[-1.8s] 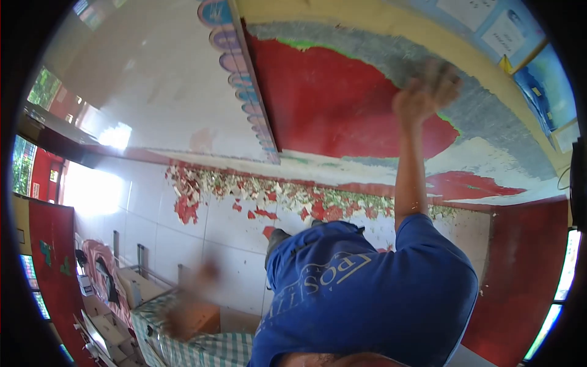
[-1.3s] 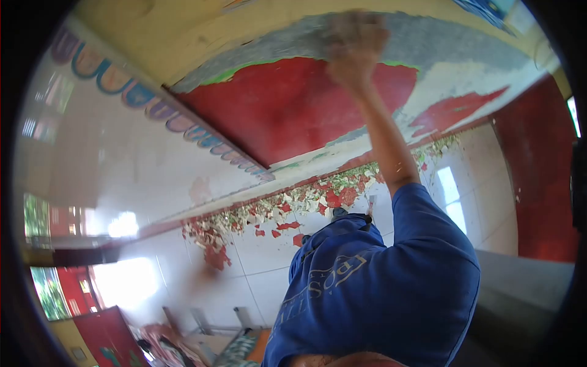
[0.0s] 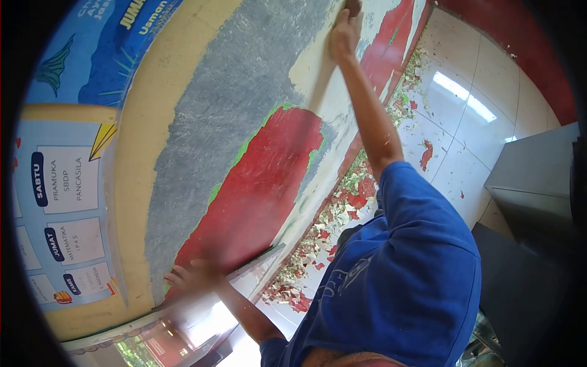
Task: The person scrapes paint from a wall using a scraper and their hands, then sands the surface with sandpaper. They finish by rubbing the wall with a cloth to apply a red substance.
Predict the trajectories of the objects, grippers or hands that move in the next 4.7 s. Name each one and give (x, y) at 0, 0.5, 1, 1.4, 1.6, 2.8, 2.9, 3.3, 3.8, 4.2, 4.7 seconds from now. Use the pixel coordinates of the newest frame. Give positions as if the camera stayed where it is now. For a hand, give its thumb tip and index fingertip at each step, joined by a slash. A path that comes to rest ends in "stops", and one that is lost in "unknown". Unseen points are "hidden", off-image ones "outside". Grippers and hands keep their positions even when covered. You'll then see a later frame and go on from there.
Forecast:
folded piece of sandpaper: (353, 7) (350, 42) (361, 84) (335, 129) (341, 124) (243, 256) (233, 256) (237, 257) (226, 205) (251, 235) (281, 215)
right hand: (329, 23)/(337, 10) (344, 47)/(347, 34) (353, 86)/(352, 83) (332, 128)/(332, 127) (335, 124)/(340, 122) (248, 255)/(234, 260) (231, 254)/(219, 258) (237, 257)/(225, 257) (222, 211)/(212, 199) (246, 230)/(244, 220) (273, 216)/(282, 203)

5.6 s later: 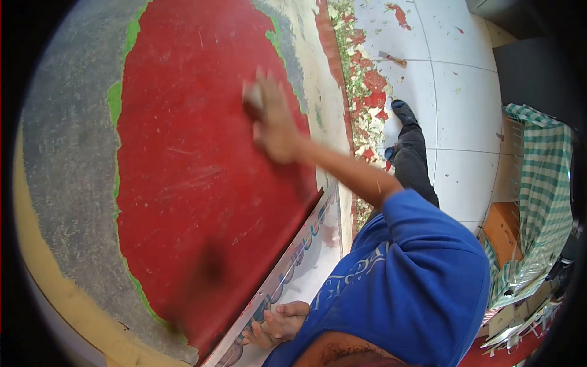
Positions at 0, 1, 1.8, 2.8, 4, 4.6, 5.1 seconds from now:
folded piece of sandpaper: (254, 99) (156, 12) (244, 40) (299, 88) (87, 140) (441, 146) (481, 232)
left hand: (273, 315)/(260, 315) (273, 329)/(261, 332) unknown
right hand: (251, 132)/(244, 97) (147, 32)/outside (242, 56)/(246, 31) (289, 96)/(291, 79) (92, 166)/(74, 125) (441, 149)/(438, 149) (488, 225)/(481, 229)

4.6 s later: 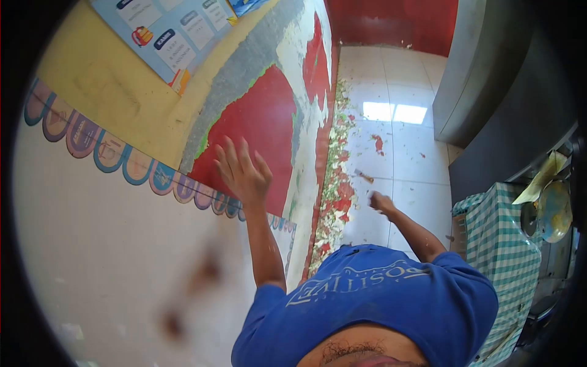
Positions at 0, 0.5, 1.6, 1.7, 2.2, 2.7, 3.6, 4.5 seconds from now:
folded piece of sandpaper: (372, 197) (423, 293) (427, 235) (431, 219) (425, 228) (444, 118) (267, 62) (259, 23)
left hand: (251, 155)/(237, 143) (285, 140)/(283, 121) (284, 92)/(285, 77) (288, 89)/(287, 77) (290, 53)/(291, 41) (296, 43)/(292, 35) (259, 43)/(248, 33) (275, 44)/(253, 34)
right hand: (372, 197)/(371, 202) (430, 284)/(423, 291) (434, 228)/(426, 237) (437, 213)/(429, 220) (429, 217)/(422, 228) (446, 109)/(441, 115) (269, 69)/(261, 56) (253, 29)/(253, 15)

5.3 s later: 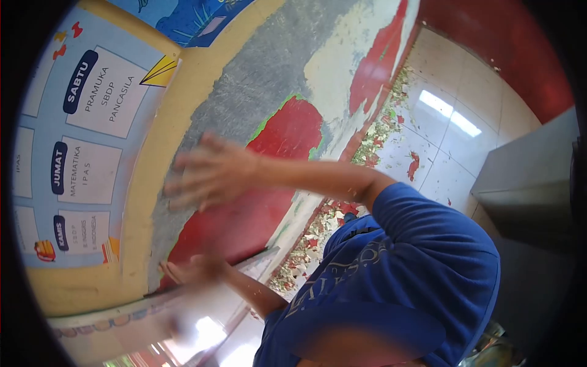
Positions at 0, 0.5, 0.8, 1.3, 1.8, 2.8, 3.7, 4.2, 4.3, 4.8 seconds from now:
folded piece of sandpaper: (194, 176) (294, 103) (366, 6) (361, 52) (361, 35) outside outside outside stops
left hand: (189, 255)/(168, 259) (229, 191)/(195, 194) (261, 107)/(229, 98) (265, 103)/(241, 89) unknown
right hand: (202, 198)/(173, 189) (284, 107)/(291, 77) (355, 10)/(363, 0) (353, 56)/(359, 43) (353, 36)/(360, 23) outside outside outside stops

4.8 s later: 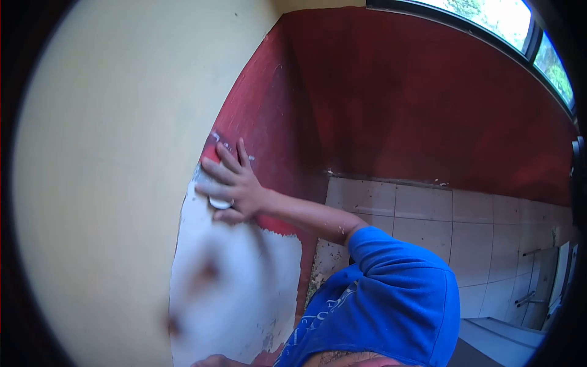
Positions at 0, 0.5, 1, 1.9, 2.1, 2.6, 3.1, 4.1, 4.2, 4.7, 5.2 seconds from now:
folded piece of sandpaper: (219, 195) (237, 136) (268, 80) (270, 149) (283, 124) (302, 116) (312, 144) (319, 179) (317, 178) (297, 233) (273, 217)
right hand: (212, 206)/(199, 168) (232, 146)/(225, 107) (260, 76)/(269, 56) (264, 152)/(254, 136) (279, 128)/(271, 124) (297, 117)/(298, 101) (310, 148)/(310, 131) (315, 178)/(315, 165) (312, 179)/(312, 165) (295, 228)/(287, 234) (270, 225)/(266, 227)

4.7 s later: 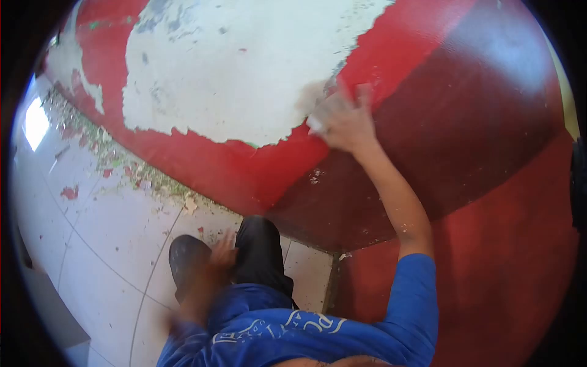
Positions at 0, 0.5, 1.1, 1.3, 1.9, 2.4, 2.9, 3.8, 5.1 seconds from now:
folded piece of sandpaper: (321, 117) (430, 6) outside (268, 51) (273, 30) outside outside (321, 174) (369, 236)
left hand: (235, 245)/(230, 226) (210, 244)/(205, 239) (205, 246)/(204, 247) (205, 245)/(204, 246) (209, 244)/(206, 244) (207, 245)/(206, 248) (211, 245)/(209, 249) (215, 252)/(213, 251) (321, 164)/(331, 145)
right hand: (331, 119)/(333, 87) (405, 10)/outside (359, 3)/outside (261, 71)/(255, 41) (278, 31)/(269, 4) outside unknown

